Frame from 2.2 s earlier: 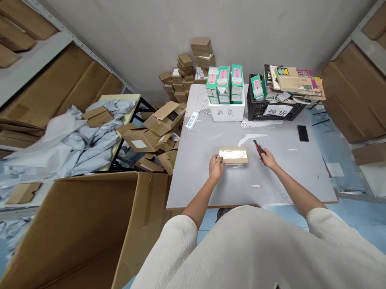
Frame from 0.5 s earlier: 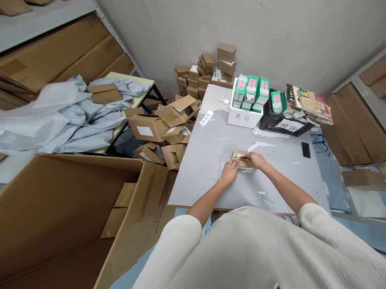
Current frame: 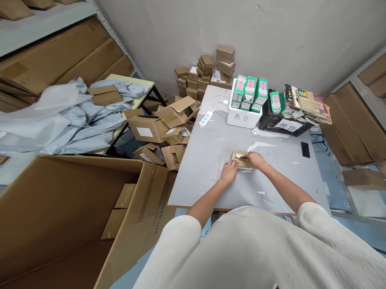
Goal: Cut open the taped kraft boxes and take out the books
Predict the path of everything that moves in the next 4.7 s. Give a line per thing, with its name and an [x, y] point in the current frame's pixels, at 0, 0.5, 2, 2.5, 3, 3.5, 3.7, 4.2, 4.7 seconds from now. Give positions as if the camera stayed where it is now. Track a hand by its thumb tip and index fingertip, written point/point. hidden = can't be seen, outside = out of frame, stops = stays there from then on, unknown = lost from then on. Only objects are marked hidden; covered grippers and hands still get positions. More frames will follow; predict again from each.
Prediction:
red and black utility knife: [245, 157] [248, 157] [260, 161] [264, 163] [269, 164] [260, 161] stops
left hand: [233, 172]/[240, 162] [233, 172]/[240, 161] [246, 168]/[249, 162] [245, 168]/[247, 163] [243, 168]/[246, 162] [240, 168]/[244, 162] stops
right hand: [247, 159]/[245, 159] [250, 159]/[248, 160] [264, 163]/[260, 163] [269, 165]/[266, 165] [274, 166]/[270, 165] [264, 161]/[260, 162] stops

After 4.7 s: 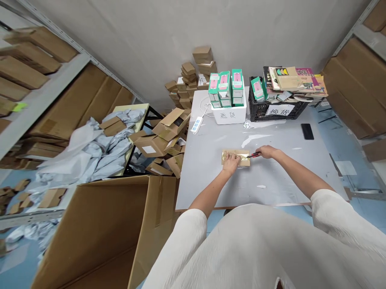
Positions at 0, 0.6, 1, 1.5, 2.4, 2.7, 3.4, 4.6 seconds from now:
red and black utility knife: [256, 154] [255, 155] [255, 155] [258, 157] [259, 161] [260, 163] [257, 165] [259, 160]
left hand: [237, 165]/[240, 158] [244, 166]/[246, 158] [244, 166]/[246, 158] [244, 166]/[246, 158] [244, 165]/[247, 157] [245, 164]/[247, 157] [245, 164]/[247, 157] [241, 155]/[243, 150]
right hand: [260, 154]/[257, 156] [260, 156]/[257, 157] [259, 157]/[256, 157] [259, 158]/[257, 159] [258, 162]/[257, 163] [257, 164]/[258, 166] [256, 165]/[255, 167] [260, 161]/[259, 161]

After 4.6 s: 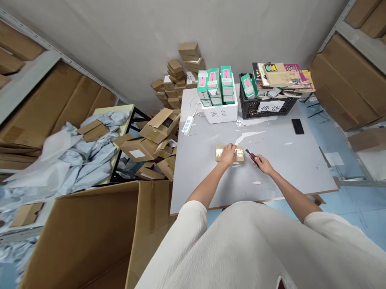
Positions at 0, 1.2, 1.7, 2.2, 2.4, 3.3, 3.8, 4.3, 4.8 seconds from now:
red and black utility knife: [253, 157] [251, 157] [258, 151] [242, 147] [233, 149] [240, 150] [241, 151] [245, 152] [247, 152]
left hand: [234, 154]/[237, 149] [236, 153]/[238, 147] [236, 154]/[238, 148] [233, 158]/[232, 152] [229, 161]/[230, 157] [239, 161]/[231, 151] [229, 166]/[233, 155] [233, 164]/[233, 159] [232, 165]/[234, 158]
right hand: [254, 158]/[253, 159] [253, 160]/[250, 155] [258, 153]/[255, 149] [244, 150]/[243, 147] [237, 152]/[235, 150] [241, 154]/[241, 152] [240, 154]/[241, 154] [246, 154]/[247, 155] [250, 152]/[248, 153]

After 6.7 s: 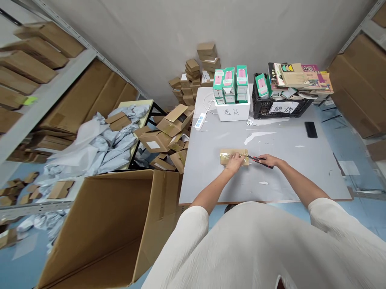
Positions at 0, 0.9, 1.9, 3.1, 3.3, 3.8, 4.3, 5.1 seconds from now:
red and black utility knife: [258, 160] [257, 162] [259, 160] [261, 159] [259, 157] [258, 160] [257, 159] [275, 155]
left hand: [240, 164]/[244, 157] [240, 165]/[244, 158] [244, 164]/[247, 157] [242, 156]/[245, 151] [241, 156]/[245, 150] [242, 155]/[245, 150] [242, 155]/[246, 149] [242, 159]/[243, 151]
right hand: [256, 161]/[255, 161] [256, 163]/[254, 163] [258, 162]/[258, 163] [259, 161]/[260, 163] [260, 160]/[258, 158] [260, 164]/[255, 158] [259, 162]/[255, 156] [272, 161]/[275, 158]

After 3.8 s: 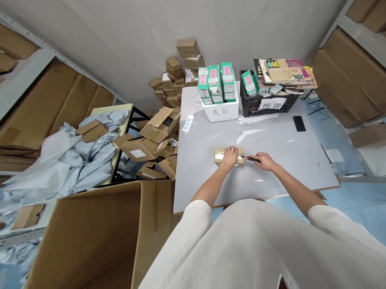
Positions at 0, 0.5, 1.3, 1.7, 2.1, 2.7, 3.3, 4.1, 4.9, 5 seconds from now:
red and black utility knife: [252, 159] [251, 157] [268, 152] [268, 152] stops
left hand: [235, 155]/[238, 150] [236, 155]/[239, 148] [236, 159]/[237, 151] [235, 160]/[235, 152] [223, 158]/[222, 150] [222, 164]/[221, 152] [222, 165]/[225, 158] [227, 171]/[229, 163] [224, 171]/[221, 152] [223, 171]/[221, 152]
right hand: [254, 162]/[249, 156] [253, 160]/[249, 155] [266, 157]/[268, 154] [265, 158]/[269, 155] [246, 155]/[244, 149] [243, 153]/[242, 149] [243, 149]/[242, 147] [235, 156]/[239, 147] [244, 153]/[241, 148] [247, 152]/[244, 148]

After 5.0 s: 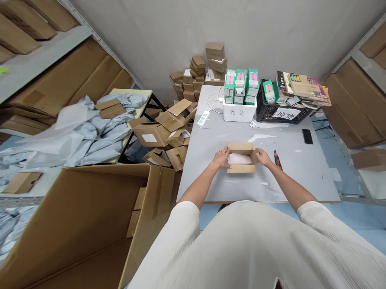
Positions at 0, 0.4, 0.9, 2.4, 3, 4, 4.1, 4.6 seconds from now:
white foam wrapping sleeve: [240, 159] [240, 159] [233, 160] [241, 159] [247, 141] [237, 159] [237, 159] [239, 156]
small pink book: hidden hidden hidden hidden [240, 144] [230, 139] [231, 139] [238, 143]
left hand: [231, 168]/[231, 150] [231, 169]/[231, 151] [232, 169]/[231, 150] [233, 170]/[230, 151] [235, 144]/[234, 143] [225, 139]/[222, 140] [226, 139]/[223, 141] [231, 142]/[230, 140]
right hand: [257, 154]/[253, 150] [261, 157]/[259, 153] [235, 164]/[232, 158] [245, 155]/[243, 156] [248, 140]/[250, 139] [246, 159]/[241, 156] [245, 160]/[238, 153] [250, 137]/[248, 143]

